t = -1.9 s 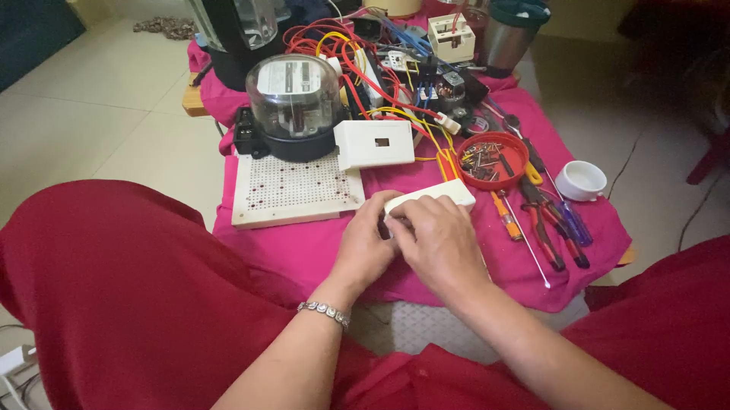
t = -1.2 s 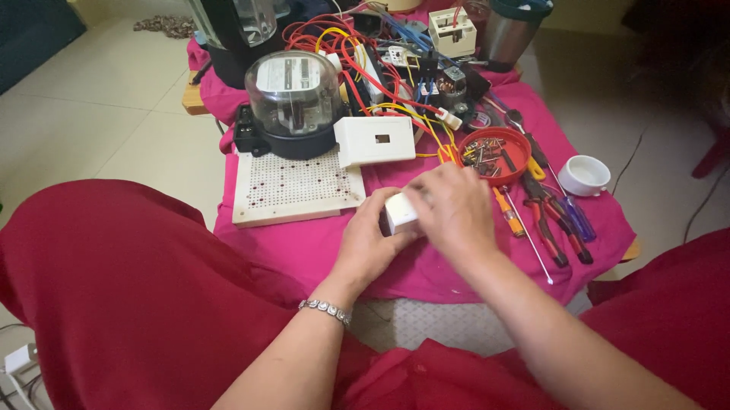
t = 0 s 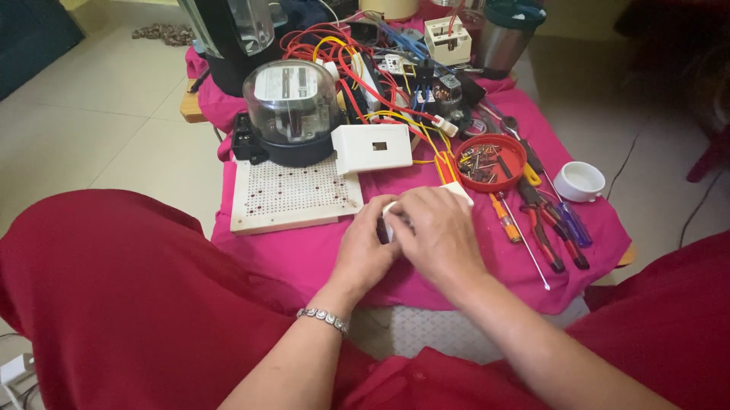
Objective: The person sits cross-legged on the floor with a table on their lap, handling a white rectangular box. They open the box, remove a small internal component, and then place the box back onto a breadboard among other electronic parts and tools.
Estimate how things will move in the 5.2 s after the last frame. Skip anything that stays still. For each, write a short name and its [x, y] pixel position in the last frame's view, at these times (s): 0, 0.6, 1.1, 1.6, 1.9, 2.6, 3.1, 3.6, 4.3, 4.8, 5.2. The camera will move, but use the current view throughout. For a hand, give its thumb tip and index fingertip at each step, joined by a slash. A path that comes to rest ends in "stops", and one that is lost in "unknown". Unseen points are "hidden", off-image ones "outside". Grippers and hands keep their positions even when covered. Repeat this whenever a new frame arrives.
white rectangular plastic box: [427, 207] [423, 206] [418, 206] [416, 211] [403, 215] [410, 217] [397, 217] [393, 222] [397, 218] [391, 225] [389, 224]
right hand: [391, 220]/[395, 213] [399, 222]/[404, 217] [404, 223]/[409, 223] [433, 207]/[438, 208] [411, 198]/[416, 196] [419, 192]/[422, 192] [397, 201]/[401, 200] [388, 207]/[391, 208] [399, 203]/[402, 202] [389, 210]/[392, 210] [389, 210]/[391, 213]

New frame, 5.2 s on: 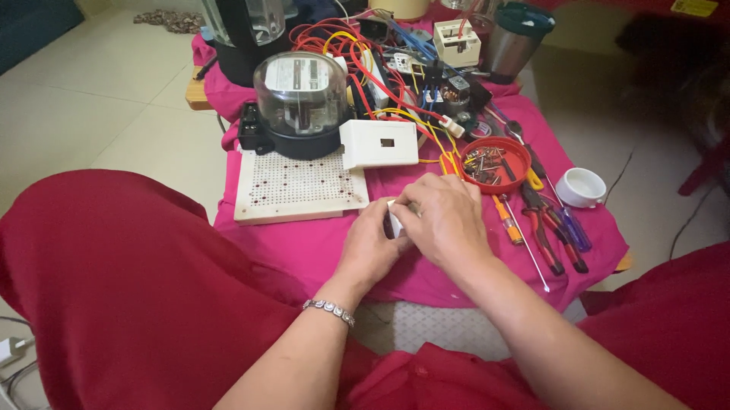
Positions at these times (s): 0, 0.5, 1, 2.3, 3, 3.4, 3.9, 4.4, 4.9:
white rectangular plastic box: [397, 221] [397, 223] [397, 225] [397, 224] [399, 222] [399, 222] [401, 222] [411, 216] [456, 200]
left hand: [412, 238]/[403, 205] [412, 241]/[401, 213] [416, 239]/[402, 215] [411, 240]/[401, 215] stops
right hand: [398, 208]/[400, 211] [397, 207]/[397, 210] [396, 205]/[398, 208] [398, 208]/[400, 213] [397, 203]/[401, 206] [399, 207]/[402, 211] [400, 203]/[401, 206] [420, 197]/[421, 197] [388, 208]/[390, 206]

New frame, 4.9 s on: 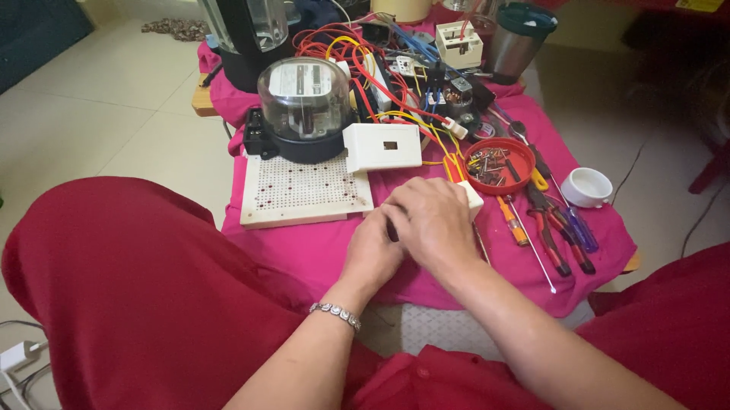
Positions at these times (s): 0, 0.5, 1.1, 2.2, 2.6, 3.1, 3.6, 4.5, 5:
white rectangular plastic box: [456, 200] [418, 217] [431, 214] [446, 191] [433, 195] [429, 197] [421, 197] [415, 198] [414, 197]
small scrubbing pad: hidden hidden hidden [483, 149] [448, 166] [445, 168] [424, 172] [412, 180] hidden
left hand: [412, 241]/[398, 220] [420, 245]/[402, 216] [420, 247]/[402, 214] [456, 211]/[427, 165] [446, 211]/[424, 167] [439, 213]/[418, 165] [440, 213]/[417, 167] stops
right hand: [388, 210]/[390, 207] [430, 192]/[436, 194] [453, 186]/[459, 190] [488, 153]/[488, 140] [452, 172]/[456, 167] [459, 174]/[452, 167] [432, 182]/[428, 174] [418, 184]/[413, 178] [416, 184]/[415, 179]

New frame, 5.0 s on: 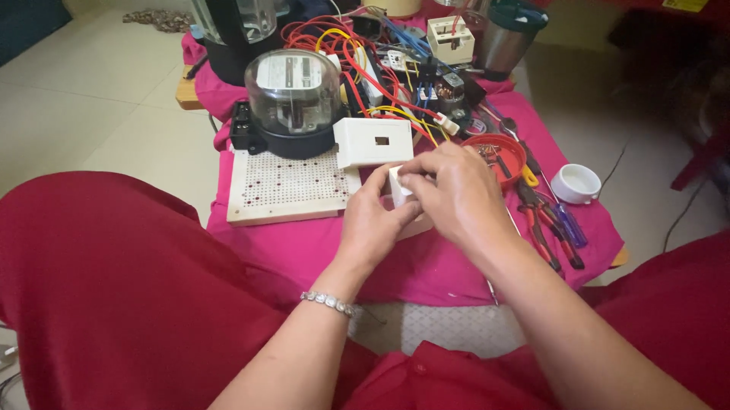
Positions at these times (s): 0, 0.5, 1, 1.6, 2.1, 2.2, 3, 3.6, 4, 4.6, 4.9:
white rectangular plastic box: [405, 194] [406, 195] [401, 189] [403, 191] [417, 194] [418, 194] [430, 188] [422, 195] [418, 208] [412, 209] [397, 208]
small scrubbing pad: hidden hidden hidden hidden [428, 157] [430, 159] [467, 160] [443, 162] hidden hidden hidden
left hand: [425, 209]/[404, 167] [425, 209]/[401, 166] [419, 205]/[402, 166] [421, 209]/[402, 166] [429, 211]/[403, 166] [429, 210]/[403, 166] [434, 199]/[403, 145] [429, 215]/[405, 169] [415, 233]/[396, 193] stops
right hand: [407, 180]/[405, 175] [404, 179]/[401, 175] [400, 194]/[399, 187] [413, 188]/[411, 182] [437, 161]/[433, 153] [443, 165]/[438, 157] [474, 159]/[477, 149] [447, 174]/[445, 163] [440, 198]/[442, 195] [427, 188]/[430, 186] [399, 191]/[402, 188]

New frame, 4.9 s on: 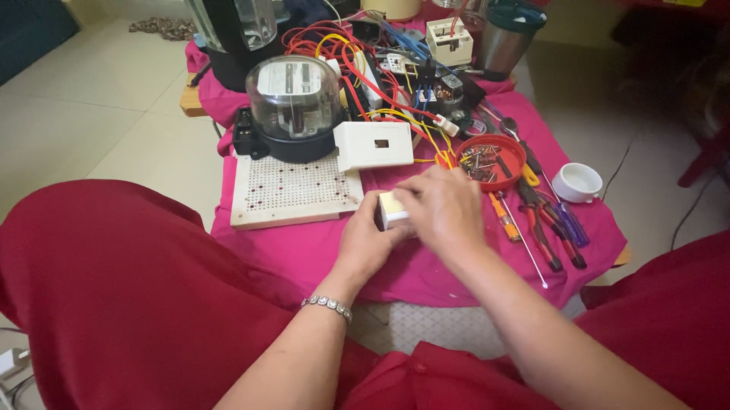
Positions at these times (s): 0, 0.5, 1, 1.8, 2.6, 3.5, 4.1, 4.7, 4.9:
white rectangular plastic box: [397, 210] [392, 212] [419, 208] [416, 204] [422, 200] [414, 206] [428, 197] [424, 208] [418, 207]
left hand: [413, 234]/[394, 199] [410, 232]/[393, 201] [416, 232]/[394, 198] [413, 229]/[393, 199] [399, 229]/[393, 203] [414, 231]/[395, 201] [400, 225]/[394, 202] [415, 232]/[395, 200] [415, 233]/[394, 200]
right hand: [398, 193]/[401, 190] [391, 197]/[393, 194] [448, 194]/[453, 192] [412, 218]/[411, 213] [383, 222]/[385, 219] [416, 218]/[417, 213] [381, 222]/[382, 217] [461, 191]/[461, 187] [432, 201]/[432, 196]

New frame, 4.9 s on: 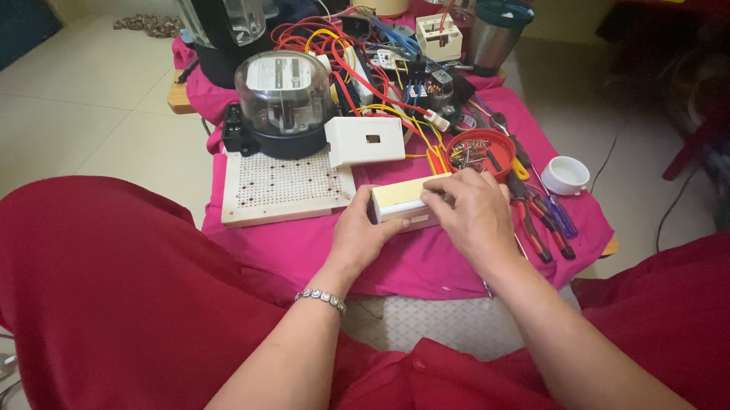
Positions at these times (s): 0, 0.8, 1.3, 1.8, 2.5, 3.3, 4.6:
white rectangular plastic box: [411, 203] [409, 202] [419, 196] [414, 199] [425, 211] [409, 211] [416, 207]
left hand: [408, 228]/[387, 196] [407, 227]/[387, 195] [395, 222]/[385, 196] [410, 228]/[388, 197] [417, 195]/[392, 188] [374, 184]/[383, 198] [373, 181]/[378, 200]
right hand: [424, 196]/[424, 192] [425, 197]/[425, 194] [388, 223]/[386, 215] [419, 211]/[420, 204] [469, 177]/[475, 166] [417, 193]/[421, 192] [388, 230]/[388, 223]

